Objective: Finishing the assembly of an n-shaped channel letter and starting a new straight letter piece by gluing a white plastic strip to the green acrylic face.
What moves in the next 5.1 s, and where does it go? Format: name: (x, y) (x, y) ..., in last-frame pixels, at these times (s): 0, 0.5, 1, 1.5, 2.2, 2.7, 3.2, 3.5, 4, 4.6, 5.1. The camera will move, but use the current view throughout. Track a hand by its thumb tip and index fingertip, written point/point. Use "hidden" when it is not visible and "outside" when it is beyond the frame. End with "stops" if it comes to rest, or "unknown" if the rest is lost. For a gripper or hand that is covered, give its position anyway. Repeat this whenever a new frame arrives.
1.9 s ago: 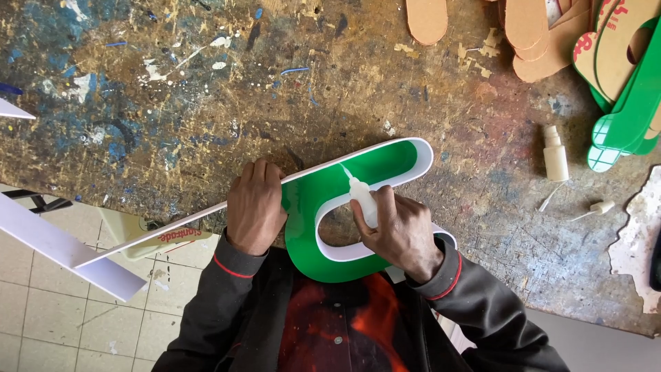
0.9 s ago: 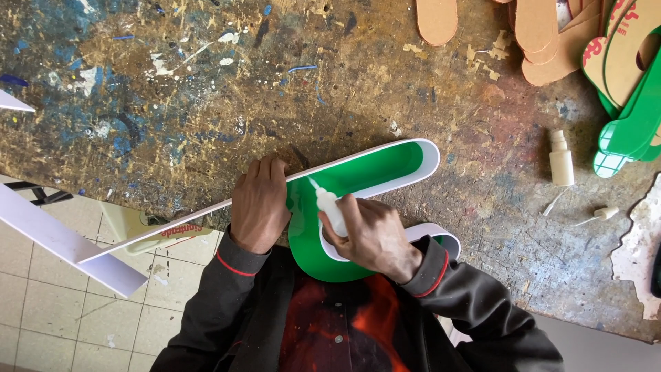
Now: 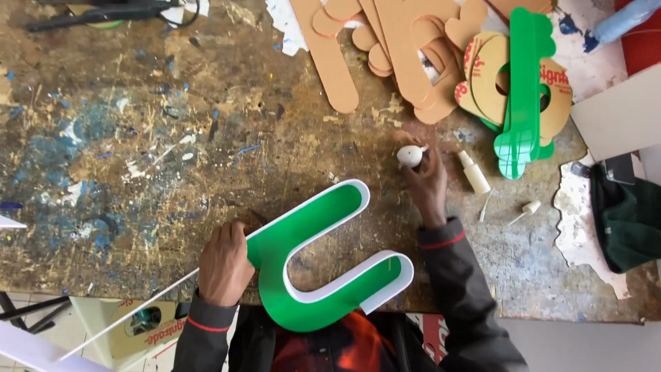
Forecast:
green acrylic n-shaped letter: (281, 248) (275, 250) (282, 236) (294, 214) (289, 218) (286, 211) (286, 190) stops
long white plastic strip: (252, 235) (249, 232) (262, 214) (290, 184) (295, 184) (296, 182) (284, 176) (284, 182) stops
left hand: (239, 250)/(242, 233) (233, 252)/(240, 227) (240, 227)/(252, 210) (264, 185)/(281, 175) (271, 189)/(285, 173) (267, 189)/(286, 169) (269, 184)/(267, 175) (265, 176)/(266, 176) (271, 175)/(268, 175) (270, 173)/(267, 174) (268, 167)/(265, 172)
right hand: (403, 159)/(435, 133) (341, 297)/(336, 270) (336, 286)/(333, 281) (329, 277)/(326, 270) (324, 195)/(325, 182) (314, 184)/(326, 187) (314, 174)/(321, 175) (330, 185)/(322, 183) (324, 180)/(326, 182) (324, 181)/(327, 183) (330, 188)/(322, 185)

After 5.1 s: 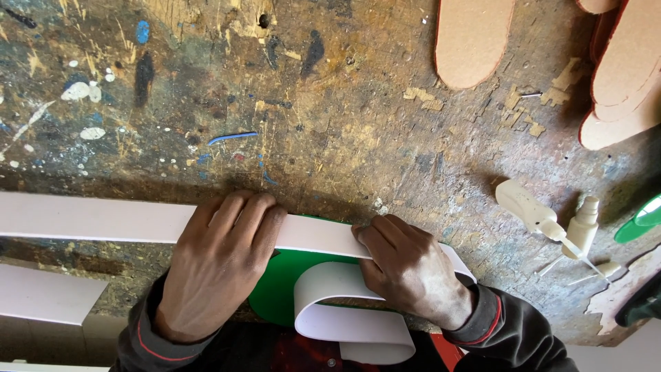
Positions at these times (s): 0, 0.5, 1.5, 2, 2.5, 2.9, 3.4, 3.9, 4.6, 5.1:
green acrylic n-shaped letter: (299, 265) (301, 265) (307, 267) (305, 264) (302, 274) (306, 277) (300, 270) (287, 253) (284, 261) (315, 262)
long white plastic strip: (299, 232) (298, 232) (292, 222) (290, 219) (287, 226) (265, 228) (254, 221) (272, 187) (289, 201) (331, 216)
left hand: (274, 210)/(269, 220) (274, 213)/(270, 218) (257, 204)/(265, 210) (263, 195)/(270, 197) (263, 208)/(271, 200) (253, 209)/(241, 197) (242, 215)/(212, 211) (252, 172)/(228, 168) (271, 203)/(278, 200) (306, 186)/(325, 193)
right hand: (373, 249)/(362, 240) (371, 249)/(362, 241) (356, 253)/(363, 247) (338, 261)/(352, 248) (344, 249)/(342, 245) (332, 262)/(344, 256) (332, 244)/(343, 237) (337, 241)/(345, 228) (341, 248)/(355, 250) (372, 282)/(367, 247)

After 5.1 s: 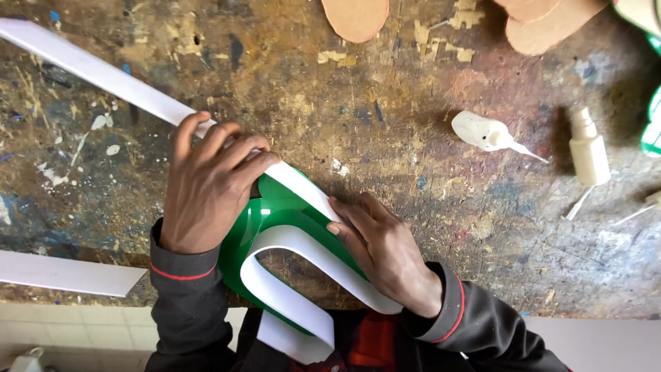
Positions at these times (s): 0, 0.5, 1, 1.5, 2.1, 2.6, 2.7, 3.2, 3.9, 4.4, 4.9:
green acrylic n-shaped letter: (277, 216) (285, 207) (288, 206) (291, 203) (290, 200) (290, 202) stops
left hand: (257, 153)/(271, 154) (252, 141)/(277, 152) (255, 137)/(279, 153) (259, 137)/(277, 151) (259, 134)/(274, 153) (258, 136)/(275, 153) (259, 135)/(275, 153) (257, 135)/(280, 155) (249, 138)/(279, 153) (252, 132)/(278, 153) (255, 136)/(279, 153)
right hand: (335, 229)/(332, 202) (335, 225)/(342, 211) (332, 224)/(348, 214) (337, 227)/(351, 213) (342, 233)/(363, 218) (342, 238)/(358, 217) (342, 241)/(358, 217) (353, 248)/(354, 220) (343, 233)/(358, 218) stops

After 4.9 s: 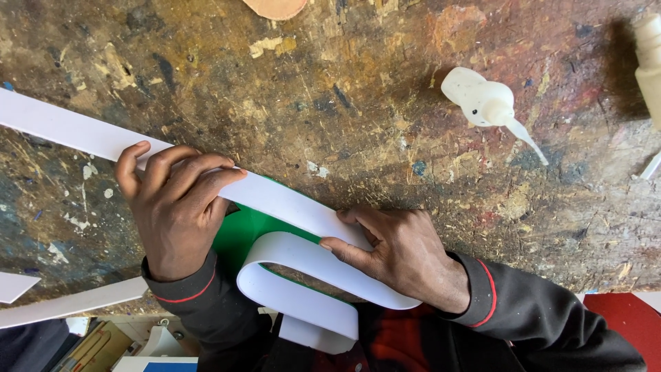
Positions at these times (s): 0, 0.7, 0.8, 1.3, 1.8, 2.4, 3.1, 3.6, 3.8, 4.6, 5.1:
green acrylic n-shaped letter: (257, 226) (257, 224) (258, 224) (258, 227) (258, 225) (258, 225) (257, 233) (261, 232) (259, 228) (238, 217) (217, 159)
long white plastic strip: (254, 191) (254, 192) (254, 192) (255, 193) (255, 192) (255, 193) (252, 194) (234, 205) (237, 199) (240, 191) (209, 129)
left hand: (208, 162)/(239, 174) (215, 157)/(240, 175) (214, 158)/(239, 174) (213, 162)/(240, 173) (214, 157)/(239, 174) (208, 163)/(238, 175) (215, 168)/(234, 177) (211, 206)/(211, 206) (212, 203)/(215, 193) (207, 172)/(217, 173) (160, 111)/(171, 112)
right hand: (329, 245)/(347, 222) (327, 246)/(345, 224) (327, 246)/(345, 223) (327, 246)/(347, 225) (328, 248)/(346, 225) (328, 246)/(345, 223) (341, 259)/(350, 224) (382, 205)/(365, 191) (362, 206)/(342, 187) (310, 193)/(304, 181) (297, 128)/(283, 107)

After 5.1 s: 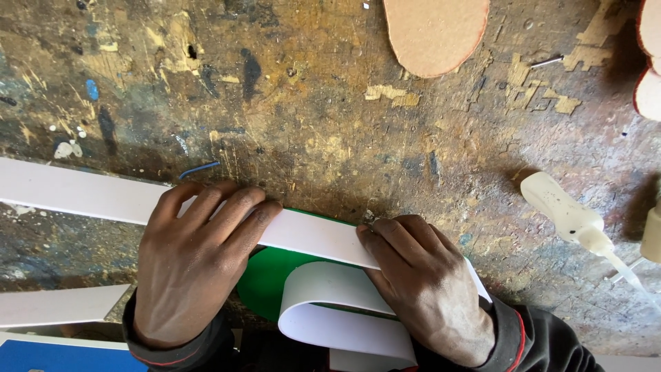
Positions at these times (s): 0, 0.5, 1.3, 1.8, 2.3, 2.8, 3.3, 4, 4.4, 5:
green acrylic n-shaped letter: (289, 261) (291, 257) (286, 337) (288, 337) (294, 346) (288, 358) (285, 348) (287, 343) (292, 332) (298, 322)
long white plastic strip: (293, 230) (295, 226) (291, 305) (294, 304) (294, 301) (277, 290) (277, 284) (263, 287) (268, 277) (284, 270)
left hand: (263, 202)/(274, 207) (269, 200)/(276, 201) (258, 274)/(274, 277) (246, 270)/(278, 276) (248, 286)/(278, 278) (243, 279)/(252, 279) (251, 264)/(260, 264) (254, 270)/(255, 265) (250, 268)/(266, 253) (261, 268)/(267, 269)
right hand: (368, 252)/(364, 231) (368, 247)/(363, 227) (368, 336)/(359, 311) (367, 328)/(360, 309) (360, 341)/(362, 315) (350, 335)/(366, 324) (343, 338)/(359, 311) (245, 268)/(265, 247) (231, 259)/(265, 241) outside

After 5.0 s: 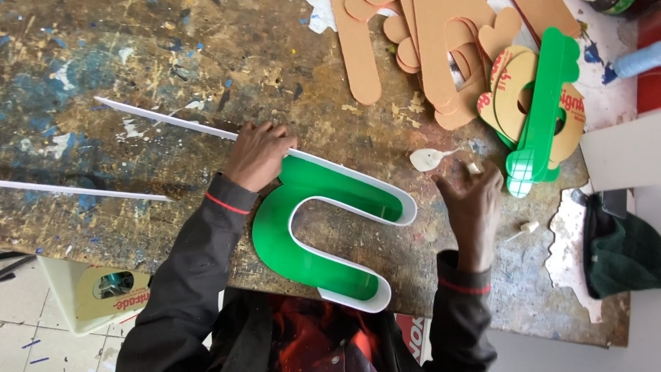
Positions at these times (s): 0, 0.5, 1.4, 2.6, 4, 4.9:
white glue bottle with long nozzle: (427, 159) (387, 170) (326, 190) (329, 193) (422, 138) (405, 129)
right hand: (436, 176)/(480, 166) (369, 176)/(386, 152) (317, 190)/(325, 180) (321, 194)/(326, 182) (410, 142)/(448, 116) (324, 171)/(329, 151)

